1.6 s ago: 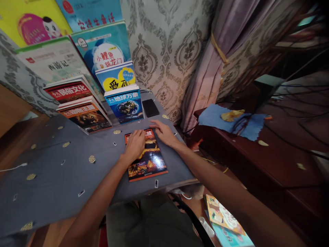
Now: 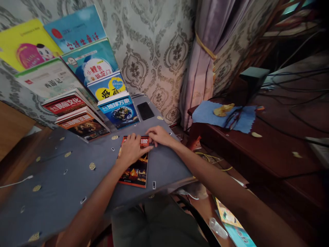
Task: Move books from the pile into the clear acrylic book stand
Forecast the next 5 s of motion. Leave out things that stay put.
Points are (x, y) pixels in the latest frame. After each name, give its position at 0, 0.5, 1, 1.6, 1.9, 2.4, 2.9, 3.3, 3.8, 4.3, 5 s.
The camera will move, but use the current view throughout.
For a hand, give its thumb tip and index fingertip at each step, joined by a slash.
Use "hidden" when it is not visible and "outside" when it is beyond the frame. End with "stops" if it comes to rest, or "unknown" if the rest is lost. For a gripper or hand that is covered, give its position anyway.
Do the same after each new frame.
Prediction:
left hand: (150, 146)/(140, 142) (146, 141)/(143, 143) (147, 162)/(147, 150) (147, 171)/(146, 160) (145, 170)/(147, 162) (145, 175)/(147, 165) (145, 179)/(146, 164) (148, 181)/(148, 165) (118, 156)/(122, 147) (116, 154)/(119, 145) (117, 153)/(119, 145)
right hand: (149, 134)/(144, 135) (153, 129)/(147, 128) (148, 134)/(143, 133) (140, 136)/(135, 133) (139, 139)/(136, 136) (130, 160)/(129, 150) (128, 153)/(129, 144) (129, 139)/(130, 132) (126, 145)/(124, 139) (119, 175)/(118, 162) (133, 144)/(134, 136)

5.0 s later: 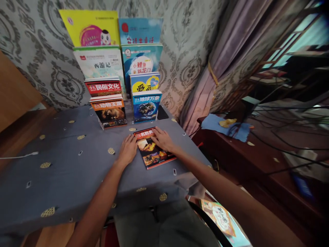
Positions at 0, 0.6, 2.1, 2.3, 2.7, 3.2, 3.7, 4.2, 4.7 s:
red and black book titled 名胜典故: (154, 148) (155, 146) (154, 133) (157, 136) (162, 145) (152, 156) (126, 142) (112, 126) (109, 118)
left hand: (136, 142)/(138, 136) (139, 135)/(138, 132) (129, 123)/(137, 127) (130, 127)/(137, 131) (136, 144)/(142, 147) (123, 157)/(133, 154) (116, 147)/(115, 139) (107, 126)/(99, 123) (99, 117)/(99, 115)
right hand: (152, 137)/(152, 131) (153, 135)/(153, 129) (164, 129)/(161, 133) (168, 134)/(163, 132) (175, 148)/(167, 147) (167, 156)/(157, 152) (144, 141)/(134, 135) (128, 130)/(122, 119) (126, 118)/(120, 112)

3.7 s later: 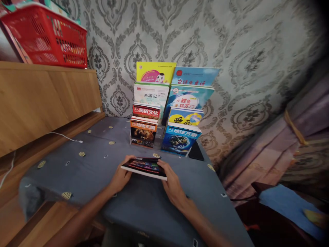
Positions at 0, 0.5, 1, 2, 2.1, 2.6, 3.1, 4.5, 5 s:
red and black book titled 名胜典故: (145, 167) (139, 147) (139, 138) (144, 132) (144, 131) (143, 130) (145, 131) (145, 133) (144, 133)
left hand: (135, 167)/(136, 158) (135, 144)/(130, 138) (132, 133)/(132, 131) (132, 131)/(134, 130) (131, 131)/(133, 130) (131, 132)/(132, 129) (137, 123)/(140, 113) (137, 126)/(144, 118) (138, 126)/(132, 117)
right hand: (163, 174)/(155, 163) (151, 155)/(149, 143) (154, 143)/(150, 135) (155, 135)/(154, 136) (155, 135)/(154, 134) (155, 137)/(153, 134) (155, 138)/(153, 134) (156, 138)/(153, 133) (152, 140)/(153, 133)

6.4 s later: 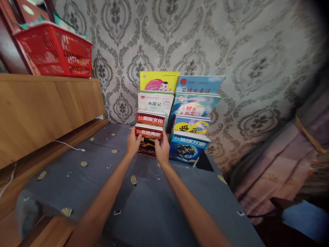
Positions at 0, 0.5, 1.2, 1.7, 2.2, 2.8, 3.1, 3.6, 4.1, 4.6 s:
left hand: (140, 134)/(137, 125) (138, 136)/(134, 128) (133, 143)/(135, 141) (132, 143)/(135, 140) (133, 144)/(135, 138) (134, 145)/(137, 137) (134, 145)/(137, 137) (134, 141)/(134, 132) (137, 133)/(138, 125) (138, 133)/(138, 125)
right hand: (156, 139)/(161, 129) (156, 133)/(160, 128) (157, 132)/(159, 132) (158, 132)/(158, 133) (153, 146)/(160, 143) (153, 148)/(158, 145) (154, 149)/(157, 146) (157, 146)/(162, 139) (156, 138)/(161, 129) (155, 139)/(160, 130)

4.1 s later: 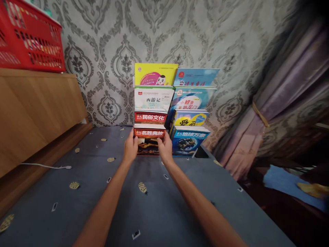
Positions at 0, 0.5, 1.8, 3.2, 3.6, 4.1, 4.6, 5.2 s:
red and black book titled 名胜典故: (149, 142) (148, 141) (152, 142) (155, 142) (150, 143) stops
left hand: (137, 135)/(136, 126) (138, 135)/(136, 126) (144, 129)/(142, 121) (156, 133)/(151, 122) (143, 133)/(133, 125) (141, 135)/(134, 128) stops
right hand: (158, 138)/(161, 127) (158, 138)/(161, 129) (162, 140)/(168, 128) (169, 179)/(164, 164) (160, 144)/(165, 132) (158, 139)/(162, 128) stops

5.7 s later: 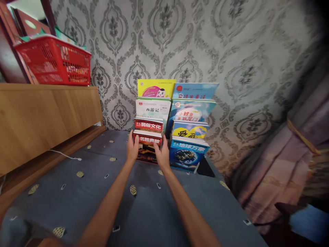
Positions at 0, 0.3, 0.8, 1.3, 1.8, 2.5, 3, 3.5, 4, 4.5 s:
left hand: (137, 135)/(134, 129) (137, 127)/(137, 123) (153, 130)/(156, 125) (153, 126)/(157, 121) (153, 125)/(157, 121) (162, 104)/(163, 95) (159, 103)/(160, 97) (158, 103)/(162, 97) (157, 103)/(161, 96) (162, 102)/(165, 96)
right hand: (155, 142)/(162, 133) (156, 133)/(161, 127) (158, 134)/(163, 124) (157, 132)/(158, 122) (158, 132)/(157, 123) (181, 108)/(176, 99) (175, 104)/(171, 97) (171, 104)/(166, 103) (173, 105)/(169, 96) (198, 112)/(193, 103)

